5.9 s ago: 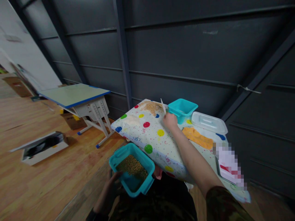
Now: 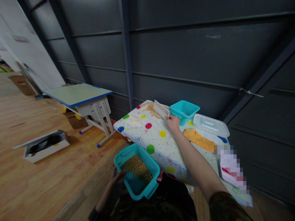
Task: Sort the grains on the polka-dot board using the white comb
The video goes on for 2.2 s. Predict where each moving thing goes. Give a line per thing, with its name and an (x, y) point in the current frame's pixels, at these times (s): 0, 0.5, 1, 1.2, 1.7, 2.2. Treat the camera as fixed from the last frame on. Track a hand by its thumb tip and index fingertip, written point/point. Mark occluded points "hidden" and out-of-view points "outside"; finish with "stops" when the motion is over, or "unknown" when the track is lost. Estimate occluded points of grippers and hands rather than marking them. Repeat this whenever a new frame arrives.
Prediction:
white slotted comb: (161, 110) (159, 112) (163, 111) (164, 116) (165, 119) (163, 120)
right hand: (167, 117)/(166, 119) (167, 118)/(166, 117) (170, 117)/(169, 119) (173, 122)/(172, 122) stops

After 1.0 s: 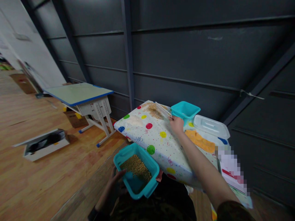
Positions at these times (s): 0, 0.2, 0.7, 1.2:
white slotted comb: (163, 111) (164, 117) (165, 119) (163, 121)
right hand: (170, 118)/(169, 119) (173, 123)/(172, 122) stops

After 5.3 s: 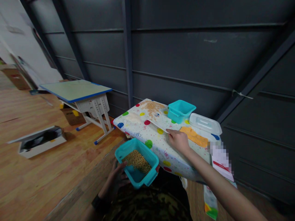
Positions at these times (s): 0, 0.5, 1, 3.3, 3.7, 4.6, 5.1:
white slotted comb: (159, 127) (179, 137) (161, 132) (173, 123) (163, 124) (161, 122) (156, 125)
right hand: (170, 134)/(166, 131) (183, 149)/(182, 155) (162, 140)/(160, 139) (178, 132)/(181, 140) (170, 134)/(170, 141) (168, 130)/(168, 136) (165, 131)/(164, 136)

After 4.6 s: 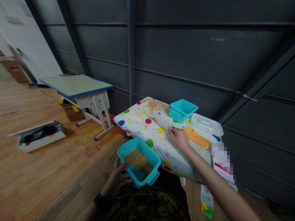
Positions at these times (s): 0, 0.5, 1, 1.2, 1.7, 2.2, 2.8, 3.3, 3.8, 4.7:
white slotted comb: (162, 121) (157, 124) (158, 129) (160, 130) (178, 140) (174, 148) (174, 138) (171, 138) (173, 137) (167, 145)
left hand: (131, 159)/(124, 155) (131, 159)/(124, 155) (131, 159)/(125, 155) (132, 159)/(126, 155) (135, 159)/(128, 155) (136, 157)/(128, 153) stops
right hand: (170, 129)/(169, 135) (166, 131)/(165, 135) (169, 134)/(165, 134) (171, 133)/(168, 135) (189, 151)/(188, 156) (183, 162)/(180, 165) (181, 147)/(185, 160) (179, 145)/(183, 157) (180, 145)/(182, 157) (175, 154)/(178, 166)

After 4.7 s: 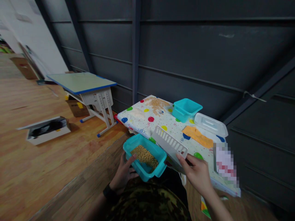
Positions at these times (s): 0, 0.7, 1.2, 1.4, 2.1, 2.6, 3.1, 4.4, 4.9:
white slotted comb: (170, 144) (173, 136) (169, 140) (176, 130) (174, 133) (166, 153) (168, 113) (166, 109) (168, 107)
right hand: (178, 153)/(180, 164) (179, 144)/(182, 155) (178, 148)/(181, 159) (182, 139)/(181, 146) (180, 140)/(185, 150) (174, 166)/(171, 168) (172, 119)/(176, 127) (167, 114)/(169, 114) (169, 111)/(171, 113)

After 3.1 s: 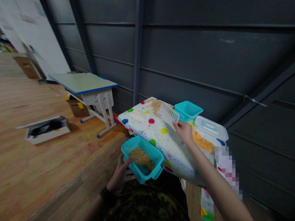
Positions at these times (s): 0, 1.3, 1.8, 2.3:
white slotted comb: (169, 115) (166, 112) (168, 109) (164, 110)
right hand: (173, 121)/(177, 130) (168, 117)/(169, 117) (170, 114)/(172, 116) (169, 116)/(170, 121)

